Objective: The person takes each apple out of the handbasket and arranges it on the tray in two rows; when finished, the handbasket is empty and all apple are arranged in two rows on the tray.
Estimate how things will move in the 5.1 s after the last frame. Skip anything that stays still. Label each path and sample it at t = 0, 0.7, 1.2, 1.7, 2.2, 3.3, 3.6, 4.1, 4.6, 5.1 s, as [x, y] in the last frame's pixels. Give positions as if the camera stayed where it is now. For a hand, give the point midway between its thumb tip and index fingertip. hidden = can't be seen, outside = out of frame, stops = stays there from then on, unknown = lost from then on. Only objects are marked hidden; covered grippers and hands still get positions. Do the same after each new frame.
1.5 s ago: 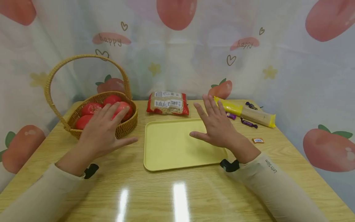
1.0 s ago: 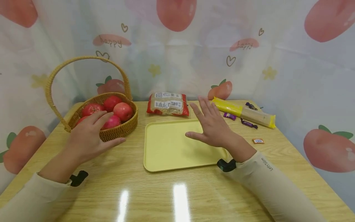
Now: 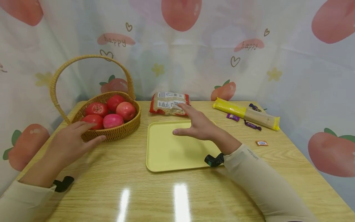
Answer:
right hand: [175, 117] [161, 118] [156, 117] [150, 116] [141, 115] [116, 115] [112, 115] [108, 118] [106, 121] [105, 123]

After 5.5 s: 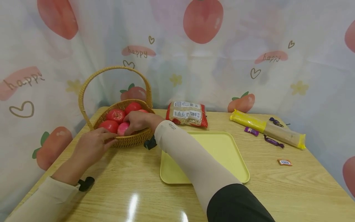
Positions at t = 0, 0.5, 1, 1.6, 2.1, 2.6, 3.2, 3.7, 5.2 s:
pink apple: [125, 129] [125, 129] [127, 127] [132, 124] [137, 120] [139, 121] [146, 124] [160, 126] [171, 134]
right hand: [123, 130] [123, 132] [125, 128] [130, 121] [134, 117] [137, 118] [144, 121] [155, 122] [170, 132]

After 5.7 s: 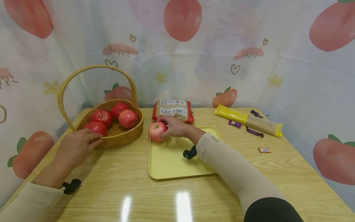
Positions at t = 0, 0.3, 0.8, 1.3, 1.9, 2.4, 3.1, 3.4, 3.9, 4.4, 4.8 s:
right hand: [158, 131] [159, 132] [157, 127] [155, 121] [146, 116] [138, 114] [128, 112] [126, 112] [125, 116] [123, 118] [121, 120]

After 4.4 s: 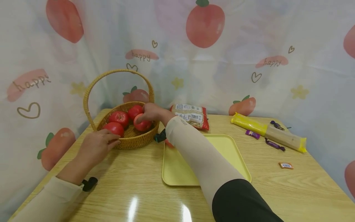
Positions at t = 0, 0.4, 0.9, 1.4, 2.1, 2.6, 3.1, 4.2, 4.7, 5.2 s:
light red apple: [143, 123] [141, 124] [140, 125] [139, 125] [139, 119] [141, 118] [146, 117] [161, 119] [166, 119] [179, 121]
right hand: [140, 120] [138, 122] [136, 121] [138, 124] [137, 117] [139, 115] [144, 113] [160, 117] [165, 118] [179, 121]

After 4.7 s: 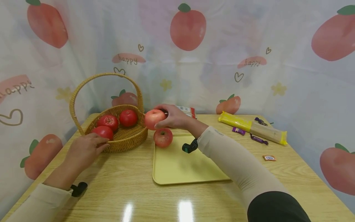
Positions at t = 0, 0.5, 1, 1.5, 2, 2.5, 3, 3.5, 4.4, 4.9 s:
light red apple: [155, 120] [168, 121] [177, 123] [180, 128] [181, 133] [181, 135] stops
right hand: [153, 119] [168, 121] [176, 123] [180, 127] [182, 132] [181, 136] [180, 135] [177, 127] [158, 124] [146, 120]

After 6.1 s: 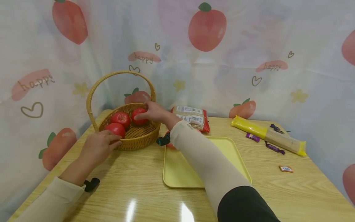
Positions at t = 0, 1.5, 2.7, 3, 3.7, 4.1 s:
right hand: [139, 111] [134, 115] [137, 121] [138, 121] [136, 117] [134, 111]

